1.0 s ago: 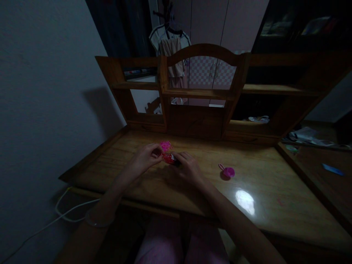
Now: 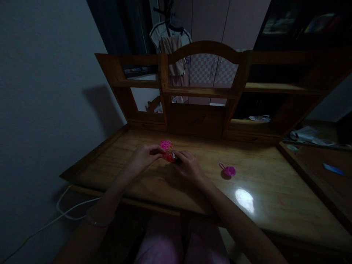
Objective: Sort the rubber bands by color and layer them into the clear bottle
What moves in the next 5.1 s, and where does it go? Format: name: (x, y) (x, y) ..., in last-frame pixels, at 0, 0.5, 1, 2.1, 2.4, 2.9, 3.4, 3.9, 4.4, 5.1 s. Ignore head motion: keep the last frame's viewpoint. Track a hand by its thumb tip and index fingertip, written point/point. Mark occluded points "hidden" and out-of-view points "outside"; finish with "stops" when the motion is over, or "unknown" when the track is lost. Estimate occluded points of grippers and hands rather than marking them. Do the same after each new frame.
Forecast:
clear bottle: (173, 158) (174, 158) (174, 157) (174, 156) (175, 156) (175, 157) (181, 150) (184, 149) (178, 140) (178, 141)
bunch of red rubber bands: (166, 155) (168, 155) (168, 155) (169, 154) (170, 154) (170, 155) (177, 148) (180, 148) (174, 138) (174, 139)
left hand: (164, 155)/(166, 154) (167, 154)/(165, 152) (168, 153)/(166, 152) (161, 144)/(166, 151) (163, 146)/(168, 154) (166, 146)/(172, 157) (158, 125)/(161, 129) (166, 145)/(170, 139) (166, 148)/(172, 144) unknown
right hand: (174, 165)/(172, 152) (174, 165)/(172, 152) (174, 164)/(172, 152) (174, 163)/(174, 150) (175, 163)/(173, 150) (175, 164)/(173, 151) (181, 155)/(182, 144) (185, 154)/(184, 143) (181, 145)/(178, 135) (181, 145)/(180, 136)

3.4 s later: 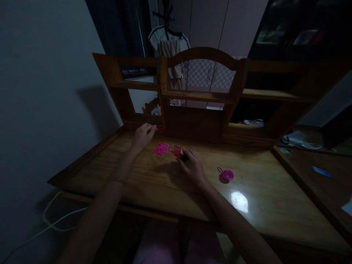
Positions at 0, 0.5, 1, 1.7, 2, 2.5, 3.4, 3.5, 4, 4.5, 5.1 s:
clear bottle: (180, 154) (182, 153) (176, 143) stops
bunch of red rubber bands: (175, 152) (178, 152) (172, 142) (173, 143) (173, 143) (171, 146) hidden hidden hidden hidden hidden
left hand: (157, 129)/(159, 132) (164, 149)/(168, 142) (164, 152)/(170, 148) unknown
right hand: (180, 160)/(180, 149) (183, 158)/(183, 147) (179, 149)/(177, 139) (179, 149)/(178, 139) (179, 149)/(178, 139) (177, 150)/(175, 141) stops

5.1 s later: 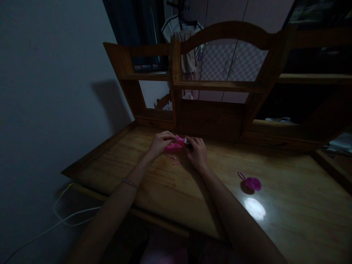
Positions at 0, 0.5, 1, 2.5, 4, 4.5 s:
left hand: (176, 139)/(178, 139) (175, 138)/(180, 137) (176, 139)/(178, 137) (177, 136)/(181, 133) (181, 137)/(181, 134) (177, 135)/(181, 131)

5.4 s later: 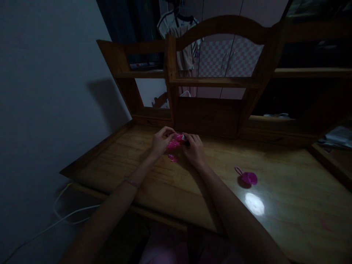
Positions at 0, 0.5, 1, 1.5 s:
clear bottle: (184, 139) (187, 136) stops
left hand: (176, 134)/(175, 133) (168, 129)/(173, 129) (173, 143)/(178, 138) (175, 152)/(180, 144)
right hand: (184, 144)/(183, 134) (187, 142)/(187, 132) stops

